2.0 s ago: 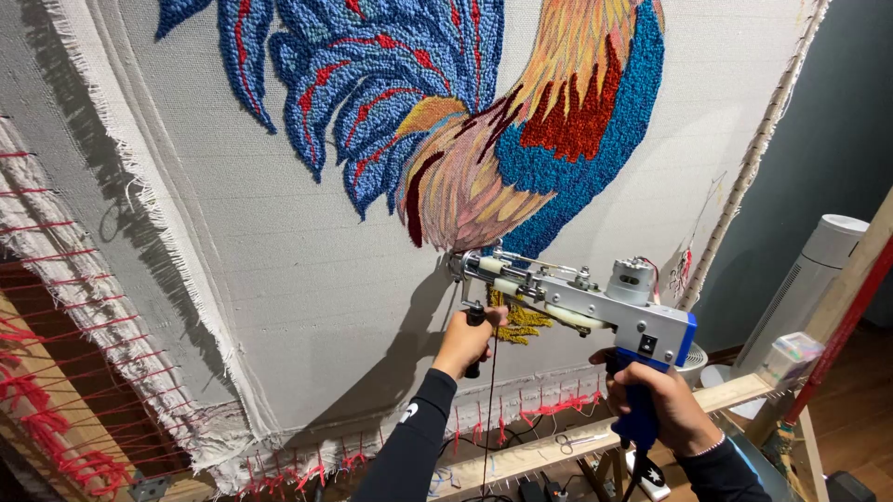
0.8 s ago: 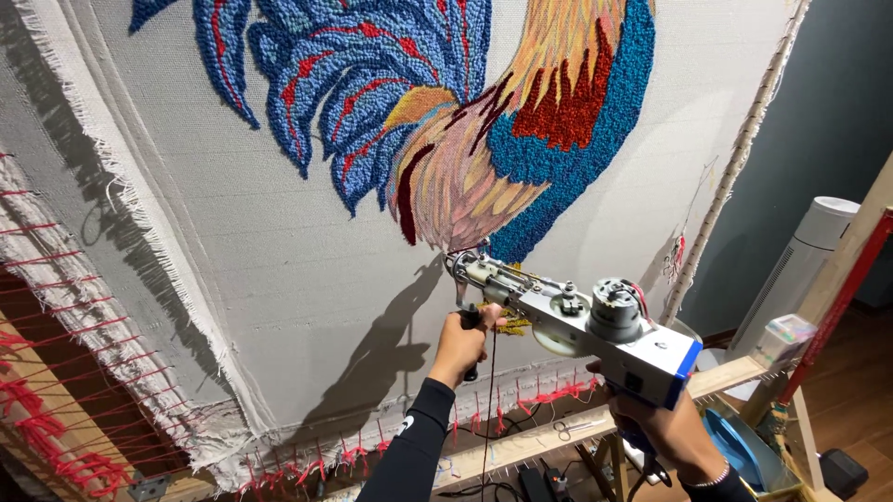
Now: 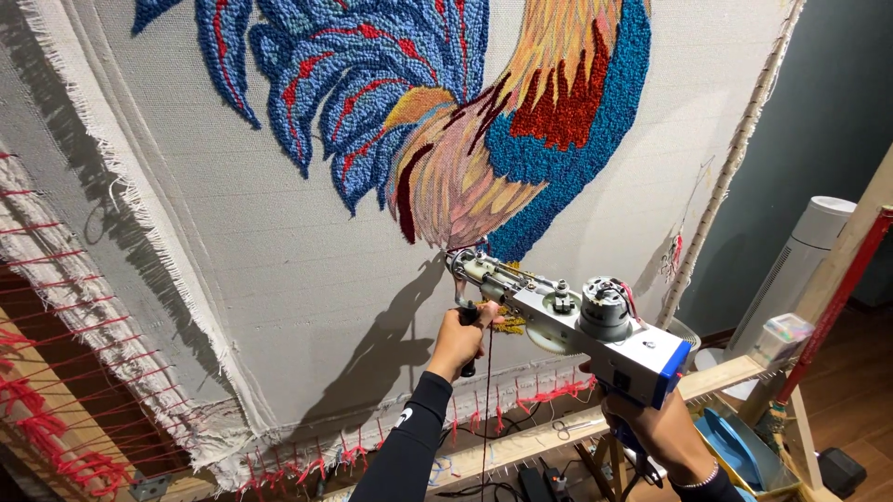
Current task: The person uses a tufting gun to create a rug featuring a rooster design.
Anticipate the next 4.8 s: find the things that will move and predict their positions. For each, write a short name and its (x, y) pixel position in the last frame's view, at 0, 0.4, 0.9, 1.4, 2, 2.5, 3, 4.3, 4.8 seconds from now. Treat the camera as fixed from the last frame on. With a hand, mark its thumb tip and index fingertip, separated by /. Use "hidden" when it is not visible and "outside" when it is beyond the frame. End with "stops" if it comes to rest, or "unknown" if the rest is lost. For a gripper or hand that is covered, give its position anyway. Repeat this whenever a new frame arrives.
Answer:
silver and blue tufting gun: (580, 323) (555, 311) (546, 301) (542, 298) (544, 298) (544, 295) (545, 293) (546, 280) (547, 275)
left hand: (494, 302)/(499, 314) (478, 290)/(486, 297) (470, 281)/(475, 288) (470, 277)/(474, 284) (467, 271)/(470, 284) (467, 269)/(469, 273) (464, 264)/(469, 266) (466, 252)/(473, 267) (464, 246)/(476, 264)
right hand: (606, 402)/(599, 376) (572, 379)/(567, 353) (552, 366)/(547, 353) (549, 362)/(542, 348) (546, 361)/(548, 365) (544, 352)/(538, 351) (544, 350)/(542, 349) (548, 343)/(546, 344) (547, 333)/(543, 334)

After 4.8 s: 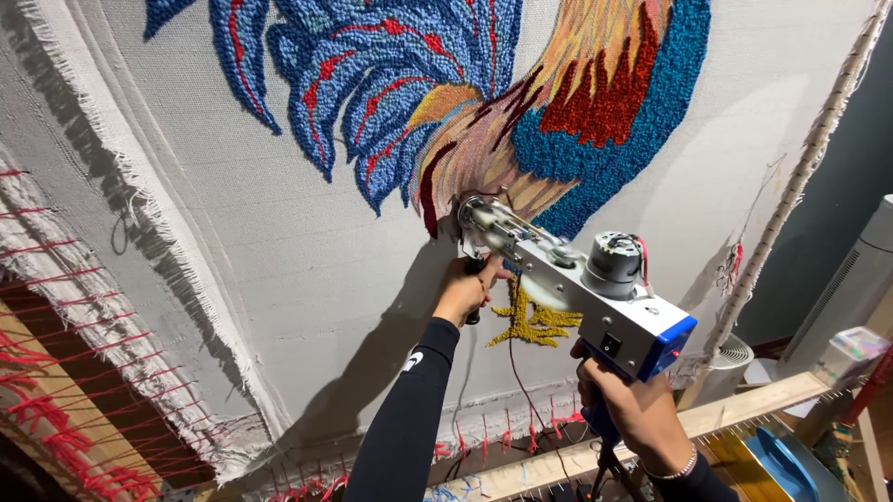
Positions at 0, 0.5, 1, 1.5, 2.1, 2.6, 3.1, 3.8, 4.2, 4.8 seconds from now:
silver and blue tufting gun: (589, 293) (593, 289) (597, 281) (600, 278) (597, 275) (608, 271) (707, 285) (708, 319) (694, 331) (677, 334)
left hand: (496, 256)/(509, 275) (502, 251)/(510, 261) (499, 242)/(509, 267) (498, 242)/(508, 270) (497, 237)/(499, 252) (499, 230)/(500, 255) (562, 280)/(576, 272) (550, 322)/(591, 310) (553, 325)/(584, 321) (566, 332)/(569, 338)
right hand: (590, 363)/(584, 361) (593, 357)/(583, 353) (594, 350)/(581, 343) (597, 349)/(588, 349) (593, 346)/(578, 339) (596, 345)/(579, 335) (724, 379)/(682, 349) (751, 400)/(725, 414) (724, 417)/(719, 438) (717, 416)/(703, 436)

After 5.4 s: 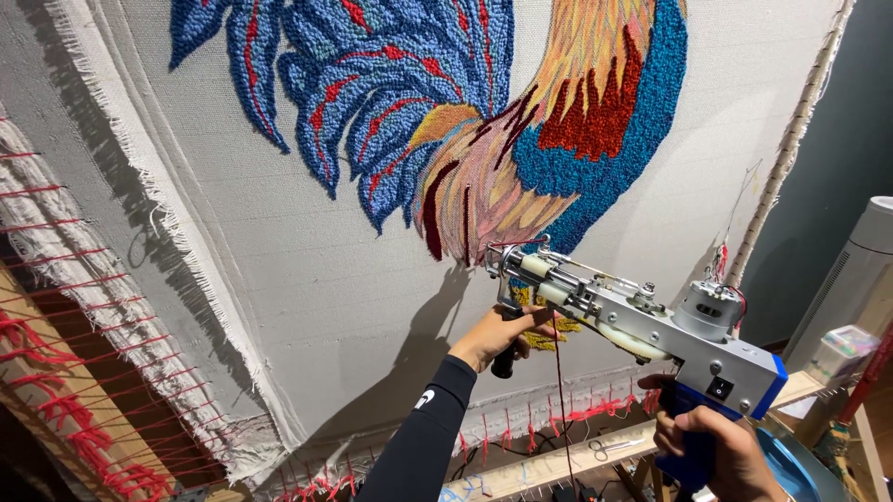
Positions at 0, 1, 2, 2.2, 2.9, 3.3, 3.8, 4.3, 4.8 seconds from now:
silver and blue tufting gun: (653, 332) (650, 335) (637, 338) (633, 336) (630, 336) (635, 339) (633, 338) (630, 333) (578, 325)
left hand: (541, 315)/(555, 317) (547, 324)/(547, 326) (542, 338)/(539, 340) (540, 340)/(540, 338) (537, 336)/(536, 337) (541, 337)/(535, 340) (535, 329)/(535, 329) (534, 324)/(533, 331) (504, 300)/(502, 307)
right hand: (687, 417)/(686, 426) (699, 412)/(681, 425) (682, 415)/(673, 427) (681, 414)/(673, 427) (676, 418)/(667, 428) (687, 418)/(674, 429) (685, 420)/(675, 429) (674, 414)/(670, 426) (602, 406)/(614, 364)

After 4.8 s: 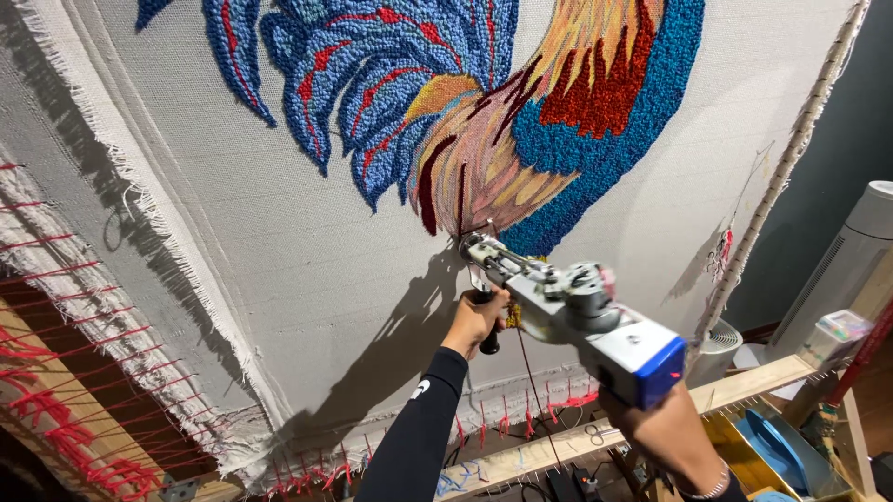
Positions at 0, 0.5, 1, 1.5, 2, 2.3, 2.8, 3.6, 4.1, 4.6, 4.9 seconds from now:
silver and blue tufting gun: (583, 318) (564, 320) (562, 318) (562, 313) (573, 310) (575, 309) (575, 306) (577, 299) (578, 291) (583, 285) (586, 282)
left hand: (506, 292)/(503, 299) (497, 290)/(492, 303) (492, 287)/(487, 297) (490, 283)/(490, 288) (495, 279)/(501, 283) (493, 278)/(495, 284) (494, 273)/(498, 280) (486, 264)/(489, 264) (488, 255)/(495, 267) (487, 251)/(494, 258) (490, 246)/(495, 253)
right hand: (610, 403)/(621, 358) (588, 396)/(604, 363) (581, 395)/(593, 372) (583, 390)/(589, 363) (589, 391)/(590, 383) (584, 388)/(589, 384) (582, 388)/(585, 381) (584, 382)/(584, 378) (582, 365)/(569, 353) (587, 360)/(571, 348) (590, 358)/(573, 347)

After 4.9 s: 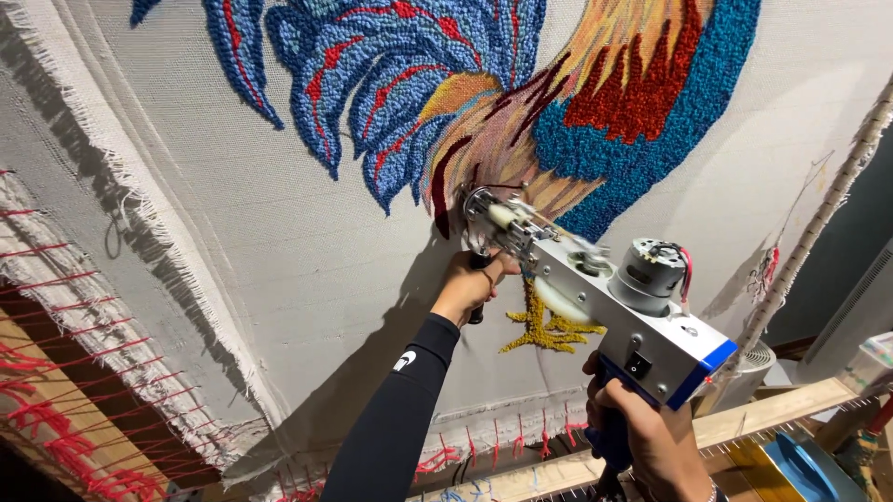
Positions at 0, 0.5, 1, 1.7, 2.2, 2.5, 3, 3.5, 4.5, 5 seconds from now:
silver and blue tufting gun: (610, 298) (611, 292) (610, 284) (626, 271) (717, 305) (748, 326) (715, 357) (695, 362) (665, 344) (592, 337)
left hand: (507, 254)/(512, 261) (510, 250)/(514, 265) (506, 244)/(513, 250) (511, 233)/(516, 250) (558, 285)/(569, 264) (605, 293)/(608, 295) (593, 329)/(592, 341) (572, 345)/(569, 350) (565, 334)/(564, 344) (514, 297)/(512, 316)
right hand: (612, 384)/(593, 370) (614, 377)/(596, 363) (614, 373)/(596, 360) (618, 368)/(597, 349) (733, 417)/(689, 382) (768, 444)/(754, 440) (745, 459)/(731, 453) (725, 464)/(702, 442) (707, 438)/(690, 440) (619, 425)/(647, 375)

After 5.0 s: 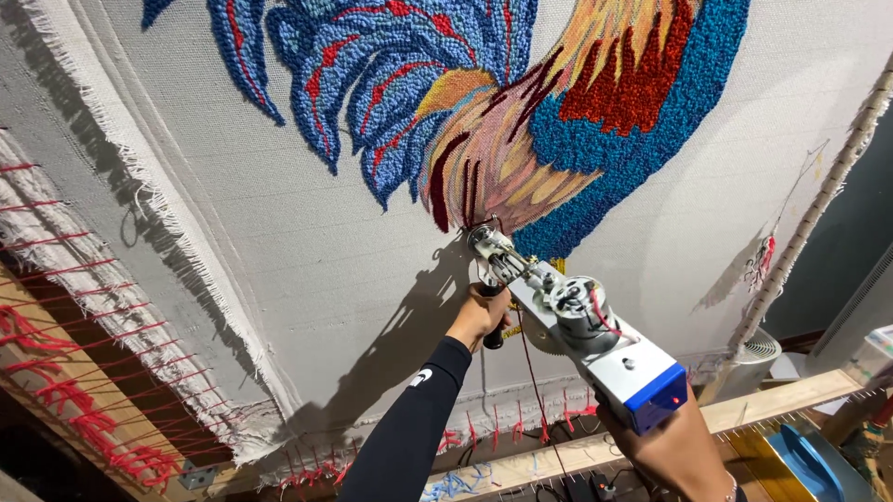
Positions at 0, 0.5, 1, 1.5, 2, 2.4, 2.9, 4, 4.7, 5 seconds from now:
silver and blue tufting gun: (583, 326) (587, 320) (587, 315) (589, 312) (619, 320) (683, 338) (690, 347) (668, 341) (644, 325) (601, 325)
left hand: (508, 287)/(507, 306) (513, 281)/(506, 296) (509, 279)/(508, 283) (503, 270)/(505, 275) (523, 288)/(521, 286) (559, 302)/(560, 311) (564, 311)/(559, 307) (560, 330)/(552, 332) (551, 323)/(548, 327) (521, 295)/(516, 303)
right hand: (605, 413)/(634, 364) (602, 405)/(618, 369) (599, 399)/(602, 388) (587, 404)/(593, 391) (638, 427)/(633, 409) (705, 464)/(714, 439) (720, 444)/(707, 434) (717, 432)/(703, 434) (683, 427)/(675, 424) (614, 427)/(624, 407)

